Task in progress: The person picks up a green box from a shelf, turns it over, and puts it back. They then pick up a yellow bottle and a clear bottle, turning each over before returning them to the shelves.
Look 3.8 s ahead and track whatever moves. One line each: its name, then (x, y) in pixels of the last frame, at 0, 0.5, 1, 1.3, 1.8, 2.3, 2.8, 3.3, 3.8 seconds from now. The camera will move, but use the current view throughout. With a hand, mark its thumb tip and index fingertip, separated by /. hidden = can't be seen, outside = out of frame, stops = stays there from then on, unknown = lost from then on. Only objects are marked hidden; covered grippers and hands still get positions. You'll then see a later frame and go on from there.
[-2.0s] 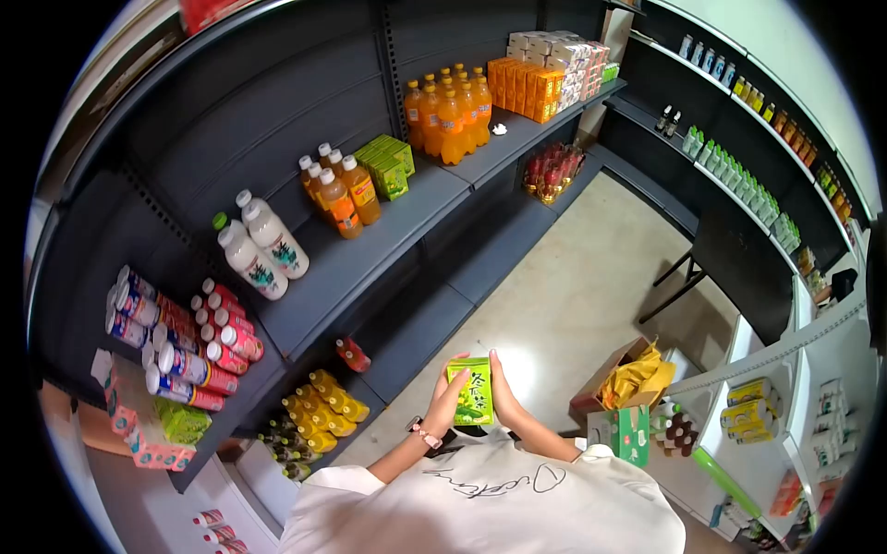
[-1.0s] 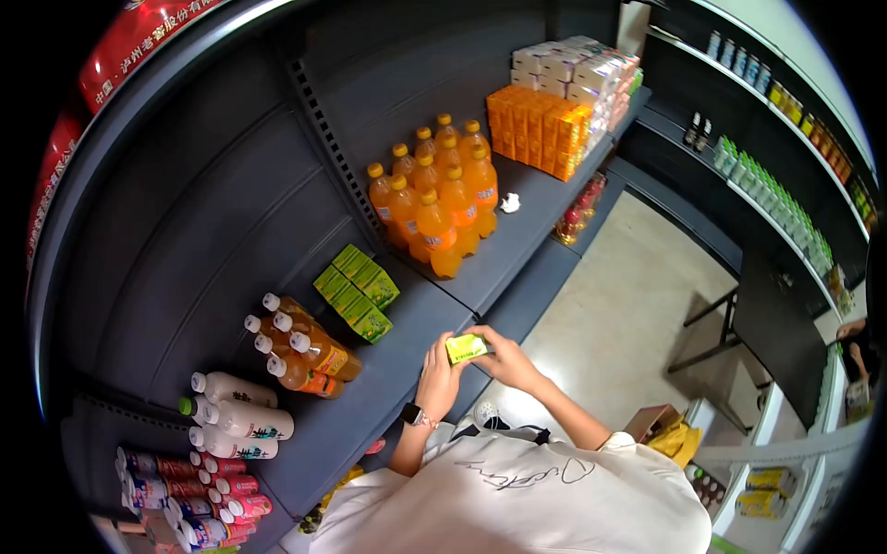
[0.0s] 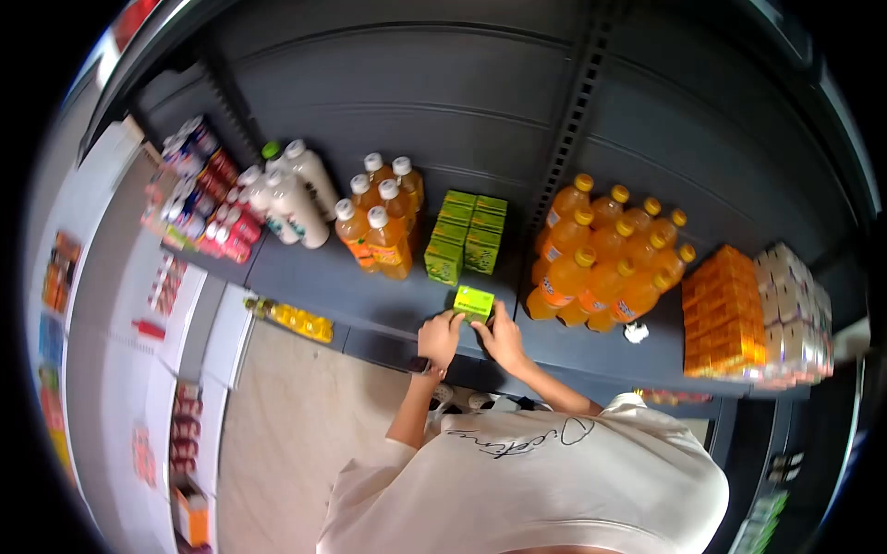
green tea carton pack: (473, 303) (481, 276) (483, 273) (490, 285) (490, 285) hidden hidden hidden hidden
left hand: (463, 310)/(456, 313) (464, 277)/(437, 265) (453, 276)/(428, 263) (376, 346)/(351, 318) (301, 545)/(303, 545) (289, 522)/(294, 522) (240, 506)/(245, 506) (265, 543)/(273, 543) (234, 553)/(239, 551)
right hand: (475, 320)/(489, 302) (485, 291)/(511, 261) (469, 288)/(500, 265) (458, 308)/(494, 293) (293, 440)/(296, 425) (349, 417)/(355, 416) (217, 418)/(222, 416) (201, 475)/(203, 478) (196, 507)/(198, 506)

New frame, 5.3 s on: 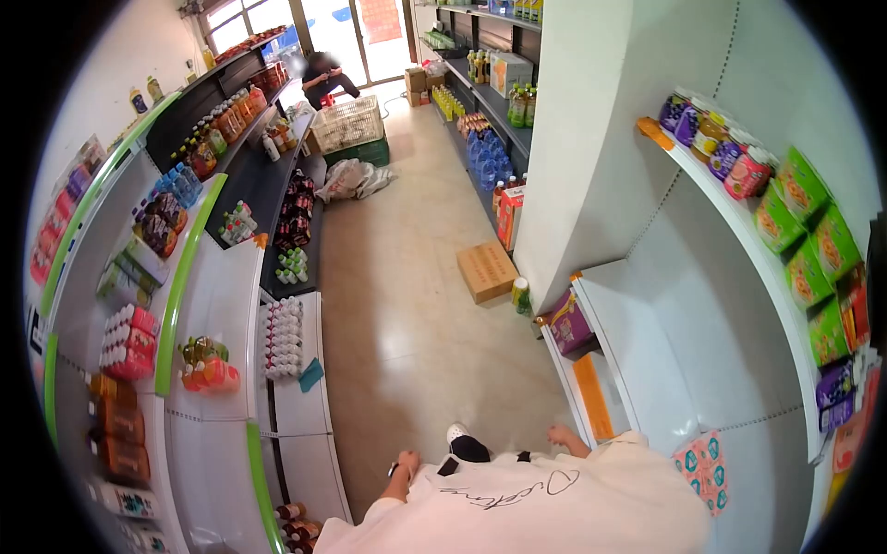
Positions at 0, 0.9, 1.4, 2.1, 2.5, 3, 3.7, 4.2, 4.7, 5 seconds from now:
green tea carton pack: hidden hidden hidden (550, 95) (550, 95) (550, 95) (554, 92) (496, 93) (432, 94) (422, 103)
left hand: (417, 448)/(416, 451) (380, 287)/(382, 291) (370, 234)/(370, 239) (394, 159)/(395, 162) (414, 124)/(414, 128) (488, 81)/(491, 83) (538, 77)/(544, 76) (485, 73)/(494, 77) (433, 61)/(437, 65) (420, 67)/(429, 69)
right hand: (543, 430)/(544, 434) (492, 256)/(495, 261) (462, 217)/(466, 223) (456, 179)/(457, 183) (464, 124)/(466, 128) (502, 74)/(506, 72) (541, 68)/(544, 66) (492, 60)/(503, 60) (430, 58)/(425, 58) (419, 68)/(406, 69)

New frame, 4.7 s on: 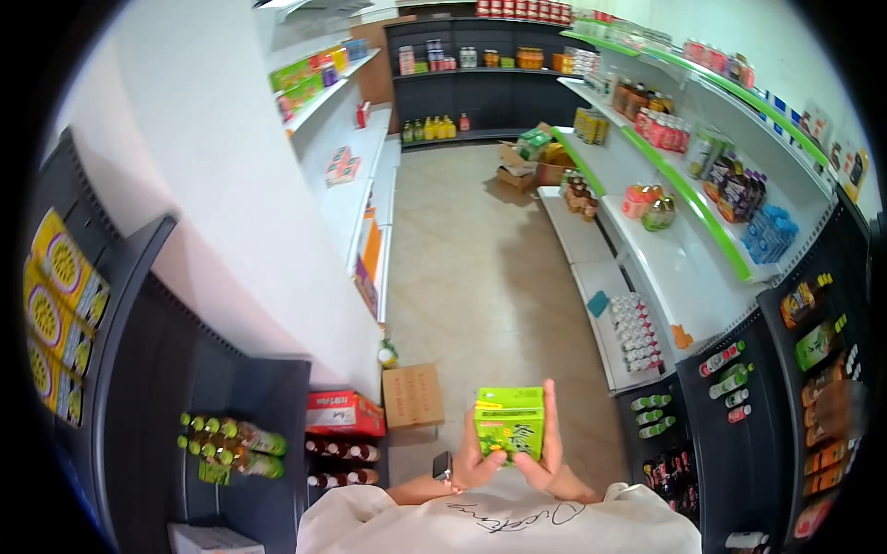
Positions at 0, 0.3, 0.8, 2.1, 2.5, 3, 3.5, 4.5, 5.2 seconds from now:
green tea carton pack: (509, 422) (534, 390) (518, 254) (491, 125) (465, 105) (467, 98) (478, 79) (489, 68) (519, 60)
left hand: (499, 451)/(489, 403) (545, 382)/(518, 323) (521, 225)/(524, 192) (483, 100)/(477, 90) (460, 80)/(458, 80) (463, 78)/(457, 71) (475, 64)/(469, 55) (483, 55)/(482, 50) (509, 45)/(511, 44)
right hand: (508, 449)/(532, 389) (547, 388)/(582, 327) (521, 212)/(539, 184) (484, 97)/(492, 91) (460, 84)/(468, 76) (461, 77)/(469, 71) (475, 61)/(480, 57) (487, 54)/(490, 52) (514, 49)/(518, 48)

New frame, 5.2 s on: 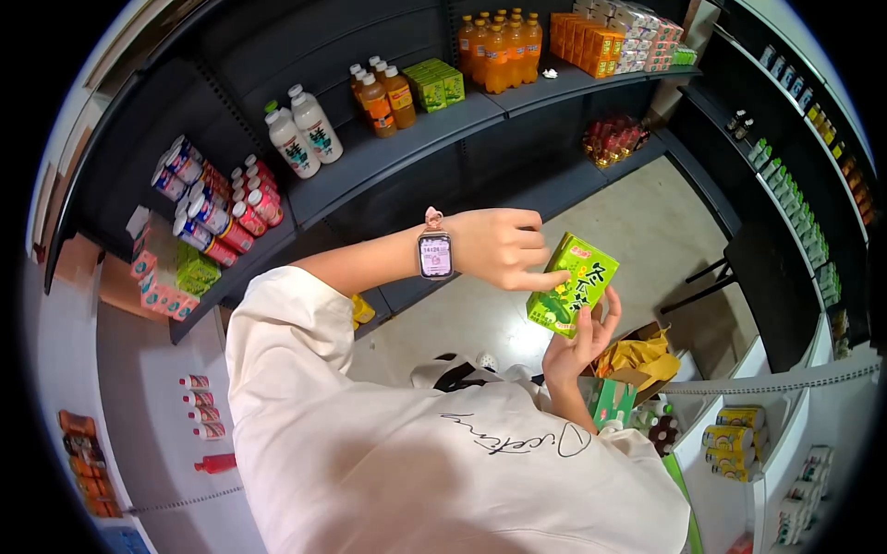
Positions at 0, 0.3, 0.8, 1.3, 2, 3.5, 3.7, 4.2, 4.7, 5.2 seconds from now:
green tea carton pack: (572, 285) (586, 211) (523, 98) (478, 83) (477, 92) hidden hidden hidden hidden hidden
left hand: (529, 264)/(561, 268) (549, 179)/(578, 187) (517, 106)/(515, 99) (475, 93)/(464, 83) (474, 97)/(469, 101) (588, 436)/(585, 433) (574, 432)/(574, 431) (512, 477)/(514, 473) (541, 504)/(541, 499) outside
right hand: (584, 307)/(607, 282) (597, 224)/(614, 210) (536, 100)/(542, 84) (488, 86)/(488, 65) (489, 98)/(484, 83) (403, 328)/(394, 330) (430, 373)/(424, 374) (401, 400)/(405, 396) (412, 527)/(414, 525) outside

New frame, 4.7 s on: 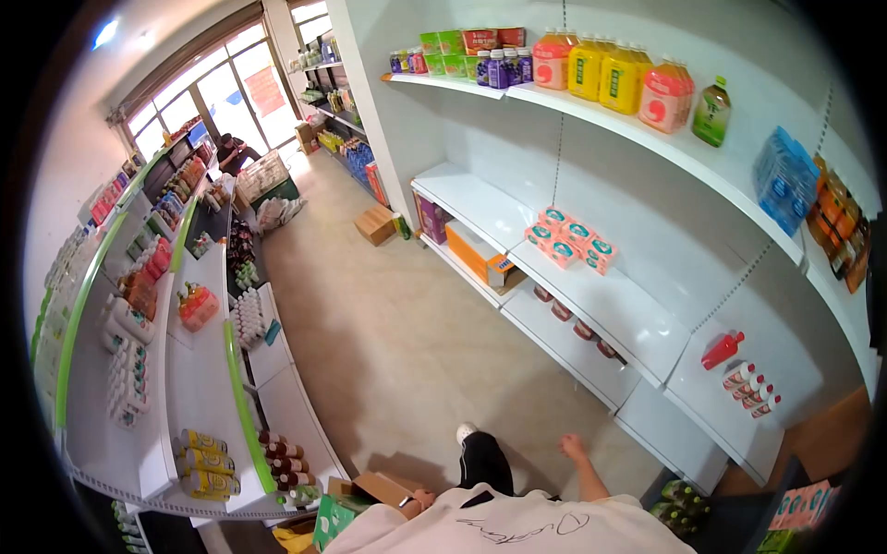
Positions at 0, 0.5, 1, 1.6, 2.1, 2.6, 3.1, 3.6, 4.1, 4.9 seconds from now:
left hand: (434, 489)/(434, 490) (406, 396)/(408, 399) (397, 367)/(398, 372) (375, 285)/(377, 290) (333, 272)/(334, 279) (318, 234)/(320, 238) (298, 216)/(298, 221) (292, 197)/(292, 202) (295, 177)/(297, 179) (321, 139)/(323, 141)
right hand: (561, 436)/(558, 437) (528, 359)/(528, 362) (511, 301)/(511, 304) (434, 258)/(435, 262) (402, 225)/(406, 230) (386, 222)/(390, 223) (344, 183)/(347, 185) (348, 189)/(352, 189) (323, 160)/(323, 163) (340, 130)/(341, 131)

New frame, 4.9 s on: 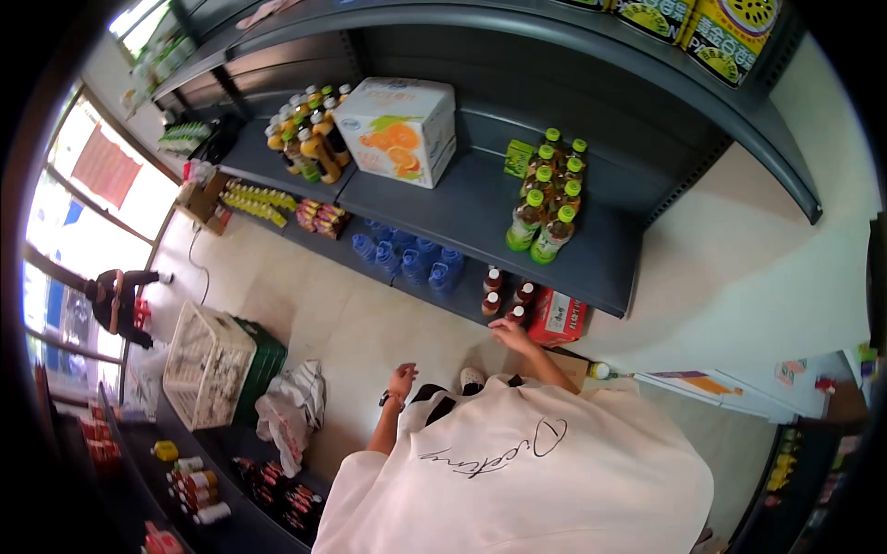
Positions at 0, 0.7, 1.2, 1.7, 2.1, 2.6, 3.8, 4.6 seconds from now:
green tea carton pack: (518, 158) (518, 158) (536, 149) (514, 190) (513, 323) (532, 493) (669, 514) (727, 520)
left hand: (411, 362)/(414, 360) (515, 153)/(518, 138) (533, 138)/(537, 124) (520, 177)/(539, 164) (540, 329)/(560, 329) outside (760, 548)/outside unknown
right hand: (491, 325)/(488, 323) (494, 179)/(507, 167) (518, 152)/(534, 147) (513, 199)/(542, 191) (530, 332)/(565, 338) (579, 538)/(578, 549) outside/(739, 553) unknown

